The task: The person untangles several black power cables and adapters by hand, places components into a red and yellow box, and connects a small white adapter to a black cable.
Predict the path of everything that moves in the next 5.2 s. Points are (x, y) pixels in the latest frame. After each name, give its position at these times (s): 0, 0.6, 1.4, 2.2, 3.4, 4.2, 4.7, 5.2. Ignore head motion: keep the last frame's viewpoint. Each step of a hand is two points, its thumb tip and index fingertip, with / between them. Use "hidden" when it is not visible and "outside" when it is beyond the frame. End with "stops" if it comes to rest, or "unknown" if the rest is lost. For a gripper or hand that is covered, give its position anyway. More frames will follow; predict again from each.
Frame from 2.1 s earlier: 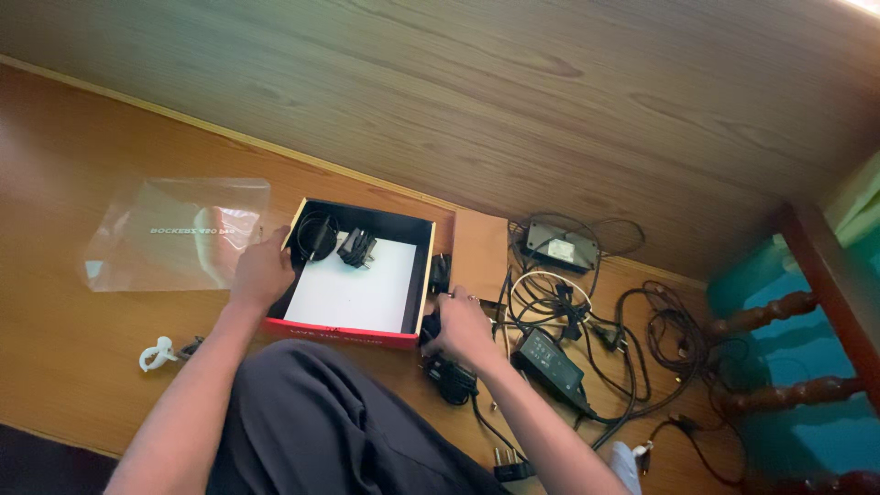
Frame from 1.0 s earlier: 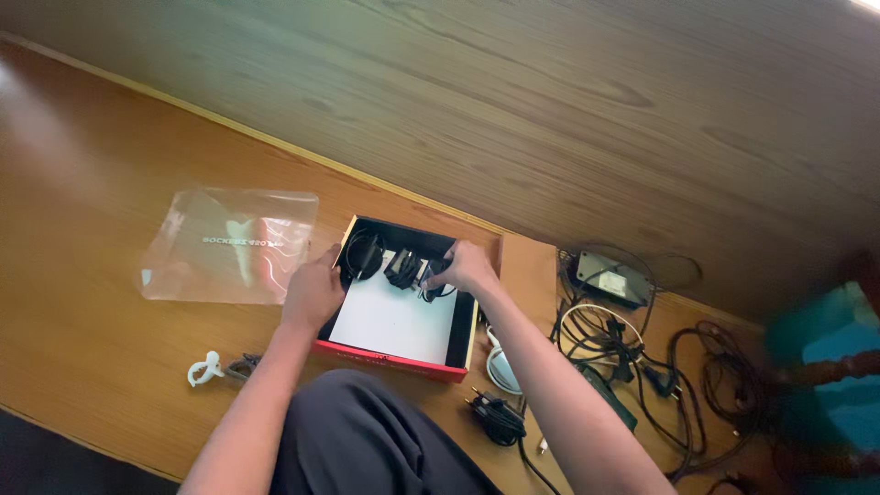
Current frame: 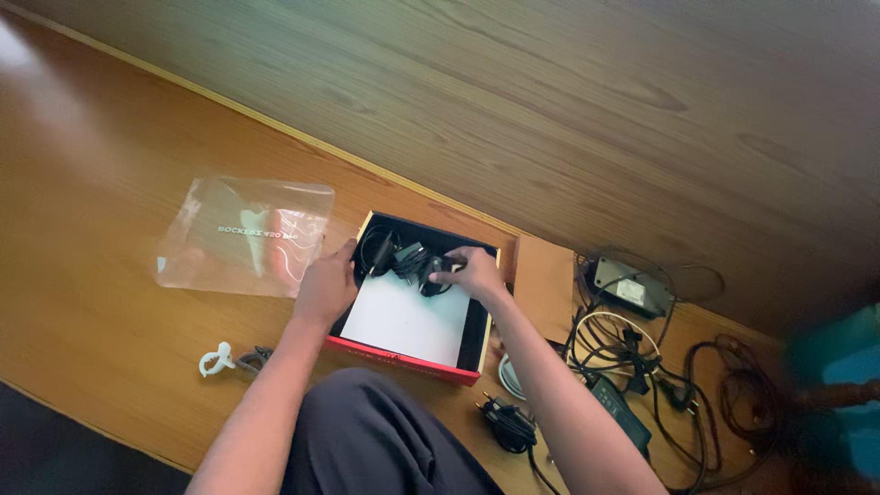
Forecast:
black adapter with wrapped cord: (500, 313) (500, 313) (495, 304) (501, 301) (451, 276) stops
right hand: (434, 281)/(449, 257) (499, 290)/(508, 276) (488, 322)/(491, 291) (492, 323)/(498, 279) (439, 294)/(464, 257) (438, 290)/(466, 240) (485, 291)/(498, 258) (514, 391)/(507, 362)

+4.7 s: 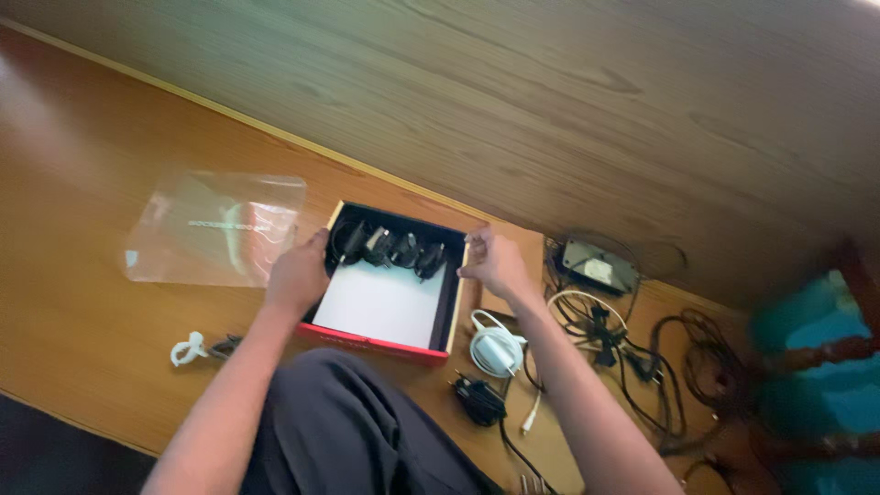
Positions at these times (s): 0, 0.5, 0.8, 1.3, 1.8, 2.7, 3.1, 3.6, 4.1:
black two-pin adapter with wrapped cord: (478, 400) (478, 400) (471, 400) (467, 394) (475, 289) (448, 271) stops
left hand: (325, 258)/(325, 229) (316, 265)/(322, 233) (325, 264)/(330, 226) (332, 268)/(338, 232) (338, 268)/(343, 234) (345, 276)/(351, 239) (343, 272)/(349, 240) stops
right hand: (459, 275)/(471, 242) (489, 369)/(482, 341) (472, 418)/(471, 372) (470, 417)/(469, 373) (464, 293)/(481, 279) (436, 273)/(461, 256) (444, 297)/(461, 255) (439, 302)/(461, 247) (441, 292)/(457, 256)

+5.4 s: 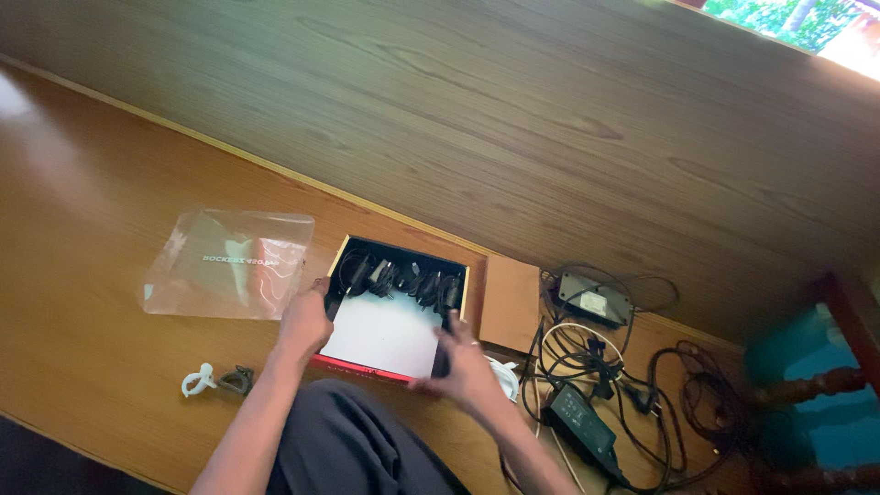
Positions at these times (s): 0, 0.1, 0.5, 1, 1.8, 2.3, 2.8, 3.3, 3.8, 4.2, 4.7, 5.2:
red and yellow cardboard box: (389, 309) (390, 309) (388, 302) (367, 292) (357, 296) stops
thin black USB cable: (704, 399) (704, 399) (704, 399) (704, 399) (704, 399) (704, 399) (677, 399) (678, 400) (592, 367) (569, 377) (531, 324) (546, 311)
left hand: (319, 312)/(325, 276) (317, 318)/(328, 277) (312, 319)/(325, 276) (290, 300)/(306, 264) (501, 320)/(505, 292) (619, 403)/(626, 384) (638, 394)/(640, 378) (631, 391)/(636, 379) (582, 385)/(605, 354) (557, 371)/(555, 369) (489, 303)/(490, 309) (482, 289)/(478, 294)
right hand: (411, 388)/(435, 325) (406, 413)/(417, 340) (413, 379)/(398, 361) (386, 370)/(367, 353) (535, 394)/(528, 376) (638, 396)/(643, 389) (645, 412)/(662, 404) (650, 407)/(650, 401) (594, 375)/(595, 361) (589, 387)/(589, 368) (598, 372)/(593, 368) (631, 344)/(639, 350)

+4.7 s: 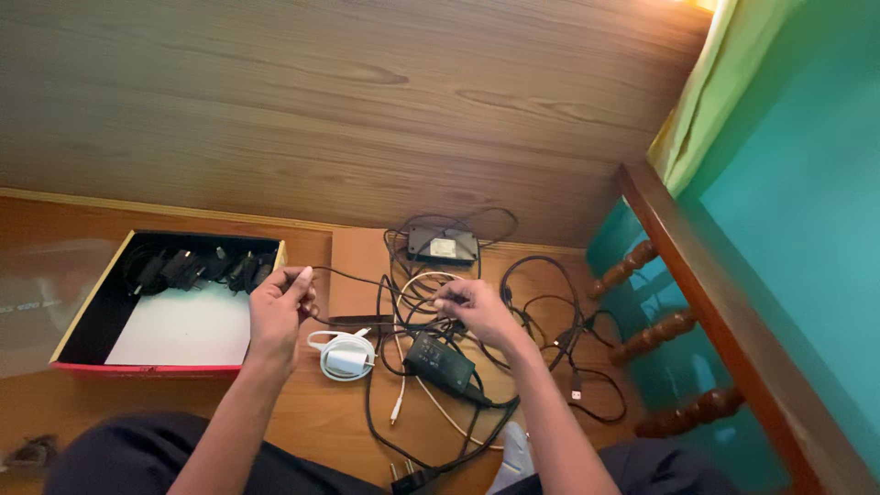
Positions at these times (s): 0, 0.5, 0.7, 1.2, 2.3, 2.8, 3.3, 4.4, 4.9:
thin black USB cable: (360, 279) (356, 262) (354, 261) (348, 258) (441, 269) (466, 243) (370, 170) (425, 265) (400, 272)
left hand: (309, 272)/(314, 276) (283, 259)/(286, 265) (280, 258)/(281, 262) (261, 266)/(258, 263) (415, 272)/(415, 283) (372, 252)/(365, 270) (323, 144)/(327, 172) (372, 246)/(347, 266) (270, 252)/(252, 255)
right hand: (436, 304)/(434, 302) (440, 268)/(453, 272) (440, 268)/(448, 274) (441, 263)/(450, 290) (484, 262)/(463, 269) (576, 236)/(558, 234) (470, 254)/(478, 256) (494, 261)/(516, 281) (525, 243)/(514, 257)

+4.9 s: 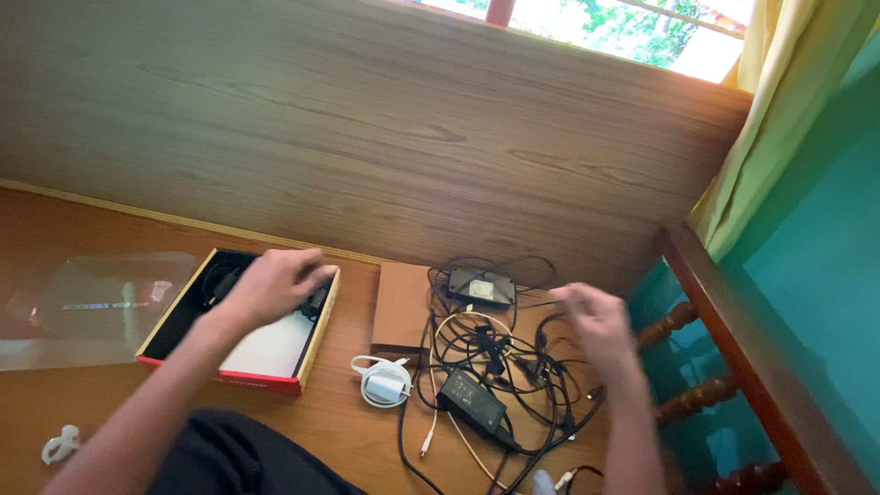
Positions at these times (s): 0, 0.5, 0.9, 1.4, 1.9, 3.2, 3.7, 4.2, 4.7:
thin black USB cable: (447, 302) (457, 314) (431, 302) (387, 308) (309, 286) (360, 331) (397, 314) (452, 308) (432, 328)
left hand: (335, 274)/(318, 275) (423, 329)/(412, 340) (318, 294)/(307, 296) (230, 306)/(198, 320) (100, 269)/(90, 275) (320, 271)/(318, 258) (413, 317)/(422, 345) (427, 337)/(421, 337) (436, 369)/(429, 350)
right hand: (564, 288)/(552, 300) (490, 305)/(488, 317) (544, 302)/(545, 314) (549, 310)/(554, 313) (531, 307)/(544, 316) (507, 301)/(481, 306) (440, 316)/(434, 337) (479, 296)/(461, 289) (427, 315)/(416, 313)

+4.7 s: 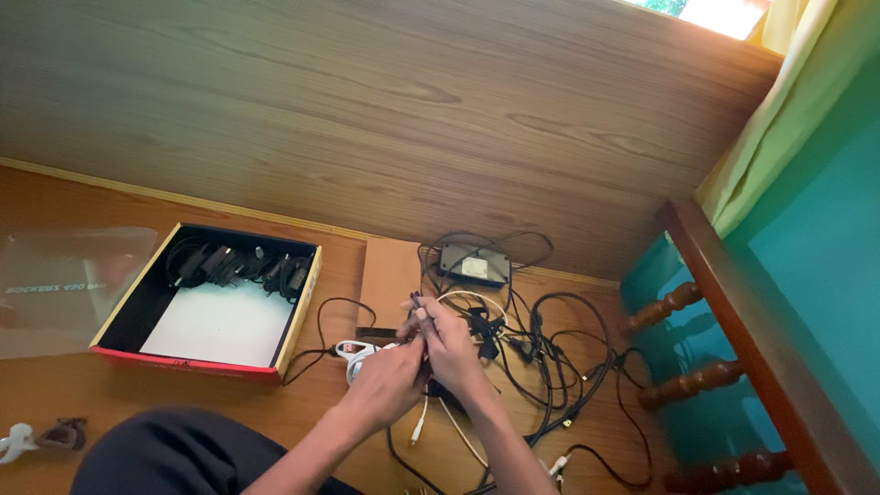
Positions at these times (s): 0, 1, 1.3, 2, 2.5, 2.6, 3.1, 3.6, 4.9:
thin black USB cable: (424, 323) (454, 321) (442, 328) (410, 339) (470, 321) (455, 327) (412, 328) (471, 301) (415, 319)
left hand: (428, 367)/(421, 346) (429, 344)/(431, 352) (436, 366)/(434, 360) (396, 309)/(385, 312) (430, 355)/(426, 352) (434, 367)/(430, 364) (393, 314)/(384, 310) (427, 345)/(423, 342) (413, 307)/(403, 297)
right hand: (419, 310)/(406, 307) (475, 284)/(458, 300) (437, 296)/(433, 309) (434, 313)/(431, 343) (497, 290)/(480, 294) (478, 286)/(460, 295) (414, 314)/(413, 341) (489, 281)/(474, 281) (427, 301)/(422, 324)

